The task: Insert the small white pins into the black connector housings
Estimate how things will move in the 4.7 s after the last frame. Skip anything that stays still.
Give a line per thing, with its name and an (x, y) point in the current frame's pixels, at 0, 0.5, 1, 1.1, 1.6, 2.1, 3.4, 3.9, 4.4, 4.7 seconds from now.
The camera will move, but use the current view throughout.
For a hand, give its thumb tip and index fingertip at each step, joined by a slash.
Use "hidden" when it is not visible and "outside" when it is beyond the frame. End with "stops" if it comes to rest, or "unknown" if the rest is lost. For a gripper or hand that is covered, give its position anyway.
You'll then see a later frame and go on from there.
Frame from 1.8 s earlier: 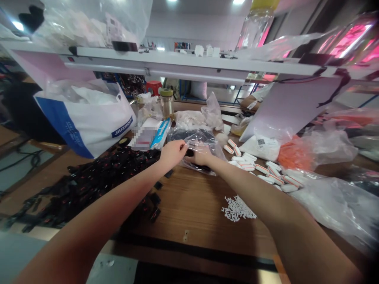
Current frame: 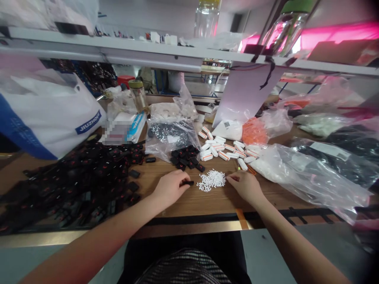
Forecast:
black connector housing: (188, 183) (187, 205) (184, 206) (184, 207) (183, 207) (183, 206) (186, 205) (184, 206) stops
small white pin: hidden (198, 198) (187, 203) (187, 204) hidden hidden (188, 205) hidden hidden hidden
small white pin: hidden hidden hidden hidden hidden hidden (224, 173) (188, 202) hidden hidden
left hand: (188, 185)/(189, 184) (185, 206)/(190, 204) (184, 208)/(186, 207) stops
right hand: (228, 177)/(228, 181) (202, 196)/(202, 200) (191, 203)/(189, 207) (191, 204)/(190, 207) (190, 205)/(186, 209) (193, 205)/(187, 206) (226, 172)/(226, 177) (193, 200)/(193, 204) (189, 203)/(189, 208) (190, 204)/(190, 209)

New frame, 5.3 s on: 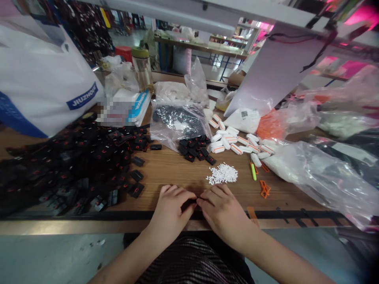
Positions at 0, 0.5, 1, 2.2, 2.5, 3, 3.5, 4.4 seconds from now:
green-handled pick tool: (253, 170) (253, 170) (266, 176) (236, 191) (234, 193) (229, 199) stops
right hand: (199, 207)/(194, 206) (258, 174)/(247, 173) (261, 172)/(248, 168) (220, 183)/(215, 193) (219, 185)/(215, 196) (212, 192)/(211, 202) (218, 188)/(213, 200) (217, 192)/(213, 203)

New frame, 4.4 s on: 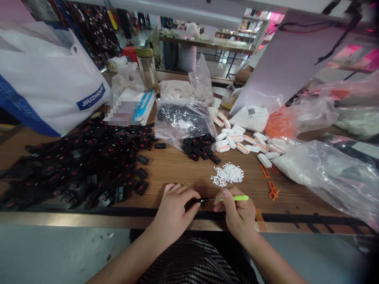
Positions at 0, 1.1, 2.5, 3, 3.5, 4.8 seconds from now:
black connector housing: (199, 200) (151, 169) (148, 162) stops
green-handled pick tool: (234, 198) (262, 200) hidden hidden (264, 182) (264, 182)
small white pin: hidden hidden hidden (243, 172) (207, 201) (205, 201)
left hand: (198, 202)/(201, 202) (157, 169)/(157, 161) (202, 201)/(207, 198) (204, 200)/(209, 198) (202, 203)/(205, 202) (202, 203)/(204, 203)
right hand: (222, 192)/(217, 203) (251, 190)/(239, 198) (248, 174)/(247, 178) (245, 172)/(244, 176) (209, 200)/(210, 204) (248, 174)/(246, 178)

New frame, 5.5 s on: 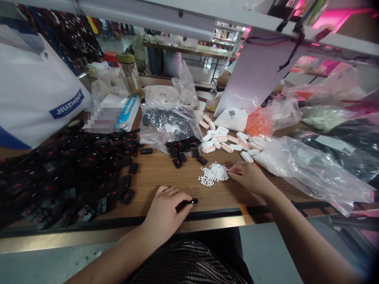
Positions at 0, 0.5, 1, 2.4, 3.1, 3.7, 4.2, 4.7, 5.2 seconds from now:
black connector housing: (203, 161) (203, 161) (203, 161) (203, 161) (194, 177) (185, 186) stops
left hand: (191, 203)/(192, 203) (191, 204)/(193, 203) (190, 204)/(192, 203) (189, 204)/(190, 204) (188, 185)/(196, 174) (186, 188)/(189, 184) (187, 190)/(190, 185) (188, 192)/(187, 188) (187, 192)/(187, 190)
right hand: (231, 173)/(230, 176) (233, 174)/(234, 178) (234, 175)/(234, 179) (194, 205)/(196, 212) (196, 180)/(196, 182) (238, 178)/(238, 184) (238, 178)/(235, 179) (211, 180)/(210, 184) (192, 187)/(192, 191)

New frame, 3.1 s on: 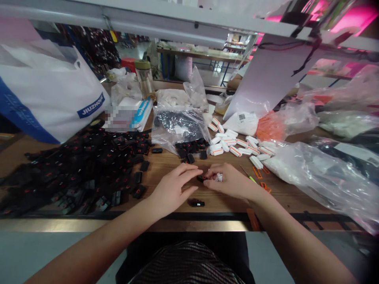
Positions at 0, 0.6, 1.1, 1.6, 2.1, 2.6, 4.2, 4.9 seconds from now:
black connector housing: (201, 178) (192, 186) (192, 188) stops
left hand: (195, 186)/(203, 175) (193, 189)/(196, 185) (194, 191)/(197, 186) (194, 192)/(194, 189) stops
right hand: (204, 182)/(203, 183) (246, 183)/(246, 189) (246, 182)/(243, 184) (218, 182)/(217, 186) (199, 188)/(198, 191) (199, 190)/(194, 191) (235, 168)/(234, 169) (240, 167)/(237, 170)

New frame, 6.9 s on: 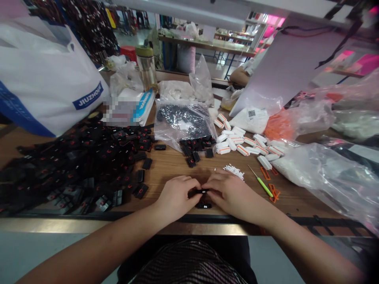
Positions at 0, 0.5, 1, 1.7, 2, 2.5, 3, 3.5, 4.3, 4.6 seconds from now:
black connector housing: (210, 153) (210, 153) (204, 161) (198, 178) (199, 180) (199, 181) (198, 183) (198, 183) (201, 183) (201, 183)
small white pin: hidden hidden hidden hidden hidden (242, 172) (203, 182) stops
left hand: (199, 195)/(199, 194) (198, 196)/(199, 195) (197, 179)/(199, 173) (197, 180)/(200, 176) (198, 182)/(202, 178) (198, 183)/(200, 180) (198, 186)/(198, 184) stops
right hand: (210, 192)/(202, 196) (214, 175)/(205, 175) (207, 167)/(203, 145) (247, 173)/(245, 180) (246, 173)/(244, 177) (245, 173)/(245, 176) (206, 181)/(206, 184) (204, 181)/(205, 186) (225, 166)/(221, 169) (232, 163)/(230, 165)

